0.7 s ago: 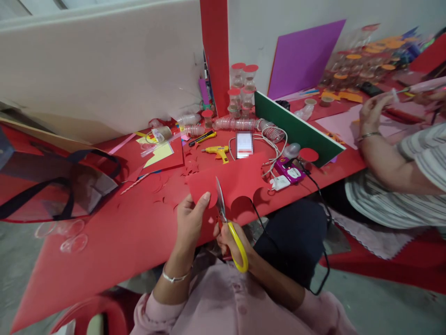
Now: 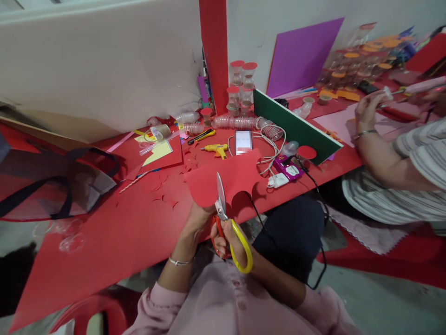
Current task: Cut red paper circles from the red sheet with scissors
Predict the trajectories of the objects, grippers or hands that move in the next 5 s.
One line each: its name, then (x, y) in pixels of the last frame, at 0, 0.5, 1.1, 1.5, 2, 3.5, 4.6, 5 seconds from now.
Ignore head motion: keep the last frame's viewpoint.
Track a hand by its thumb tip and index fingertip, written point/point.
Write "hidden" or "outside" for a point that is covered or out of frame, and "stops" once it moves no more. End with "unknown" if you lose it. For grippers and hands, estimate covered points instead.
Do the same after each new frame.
scissors with yellow and red handles: (224, 216) (224, 217) (226, 220) (228, 224) (229, 222) (228, 224) (227, 227) (222, 228)
red paper sheet with cutouts: (226, 179) (228, 179) (229, 182) (230, 187) (231, 190) (232, 192) (233, 195) (230, 198)
left hand: (223, 200)/(218, 198) (210, 200)/(205, 197) (201, 197)/(198, 198) (212, 195)/(209, 206) (212, 196)/(212, 201) (210, 198)/(210, 200) (211, 199)/(210, 200) (206, 202)/(206, 205)
right hand: (227, 221)/(215, 237) (228, 219)/(215, 235) (226, 225)/(218, 239) (227, 227)/(219, 244) (229, 227)/(221, 240) (231, 230)/(223, 245) (228, 235)/(224, 251) (225, 236)/(218, 252)

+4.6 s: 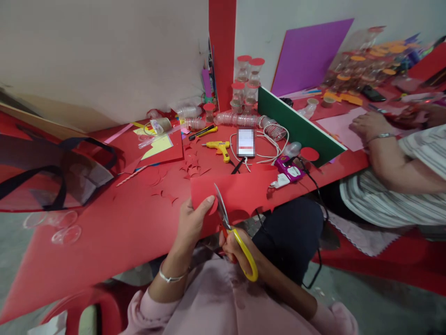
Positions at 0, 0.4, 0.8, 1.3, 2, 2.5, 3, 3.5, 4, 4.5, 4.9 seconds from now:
scissors with yellow and red handles: (227, 225) (223, 225) (223, 226) (222, 227) (212, 222) (209, 221) (214, 248) (183, 222) (202, 214) (211, 225) (211, 222)
red paper sheet with cutouts: (235, 193) (232, 196) (231, 200) (230, 202) (222, 198) (222, 201) (214, 201) (206, 202) (222, 190) (224, 204) (223, 200)
left hand: (213, 196)/(211, 197) (208, 199)/(207, 202) (206, 201)/(205, 201) (205, 201)/(202, 207) (194, 195)/(194, 200) (192, 196)/(191, 208) unknown
right hand: (229, 234)/(223, 249) (226, 234)/(218, 249) (222, 233)/(218, 249) (217, 239)/(222, 253) (209, 227)/(207, 242) (206, 224)/(203, 242) (199, 256)/(201, 249) (178, 226)/(173, 244) (203, 215)/(192, 231) (212, 231)/(204, 247) (214, 222)/(205, 245)

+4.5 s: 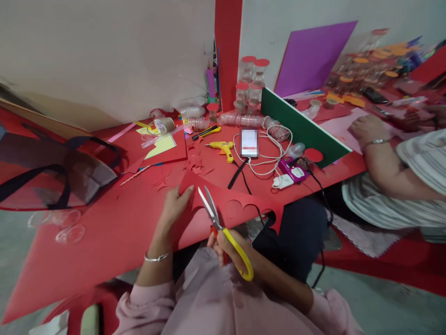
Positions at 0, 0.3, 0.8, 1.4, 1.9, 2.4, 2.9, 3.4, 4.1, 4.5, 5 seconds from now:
scissors with yellow and red handles: (217, 225) (217, 222) (212, 219) (211, 211) stops
left hand: (194, 188)/(188, 198) (196, 181)/(192, 193) (195, 182)/(190, 191) (202, 192)/(199, 195) (192, 185)/(196, 191) (195, 187)/(197, 192) (197, 189)/(199, 193) stops
right hand: (219, 232)/(209, 247) (221, 222)/(210, 245) (216, 219)/(206, 243) (216, 210)/(203, 235) (211, 211)/(199, 232) (208, 210)/(199, 230) (208, 213)/(199, 229) (209, 212)/(201, 231) (210, 213)/(204, 232) (211, 213)/(206, 232) (211, 213)/(209, 234)

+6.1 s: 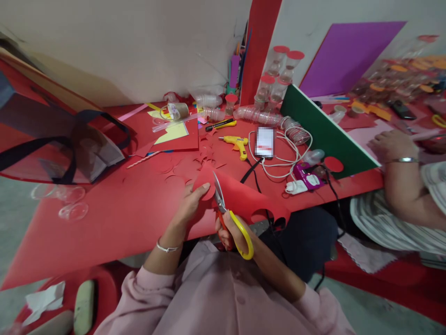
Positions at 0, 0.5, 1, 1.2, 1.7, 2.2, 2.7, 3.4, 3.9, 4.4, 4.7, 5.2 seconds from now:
scissors with yellow and red handles: (223, 208) (224, 208) (225, 209) (225, 209) (223, 208) (221, 208) (209, 203) (203, 197) stops
red paper sheet with cutouts: (238, 197) (238, 197) (239, 197) (239, 197) (238, 196) (236, 197) (223, 196) (216, 191) stops
left hand: (208, 185)/(210, 188) (209, 185)/(211, 191) (209, 185)/(211, 191) (209, 186)/(210, 192) (207, 184)/(208, 187) (206, 186)/(203, 190) (197, 182)/(196, 185) (191, 179)/(191, 182) stops
right hand: (224, 210)/(221, 232) (226, 210)/(221, 229) (227, 211)/(222, 230) (228, 211)/(223, 230) (226, 210)/(221, 228) (223, 210)/(220, 229) (211, 205)/(205, 225) (204, 200)/(203, 220) (205, 201)/(204, 221) (208, 200)/(204, 219) (206, 198)/(204, 218) (206, 197)/(206, 218)

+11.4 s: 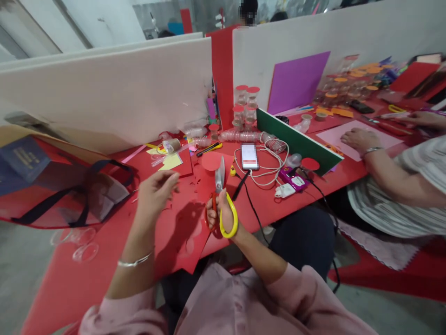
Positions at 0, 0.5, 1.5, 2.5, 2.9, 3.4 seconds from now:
scissors with yellow and red handles: (220, 191) (219, 199) (209, 205) stops
red paper circle: (211, 163) (207, 170) (196, 181) stops
left hand: (180, 177)/(179, 177) (211, 165)/(204, 166) (198, 174)/(194, 181) stops
right hand: (226, 189)/(210, 207) (221, 200)/(211, 216) (205, 207)/(203, 224) (207, 207)/(199, 220) stops

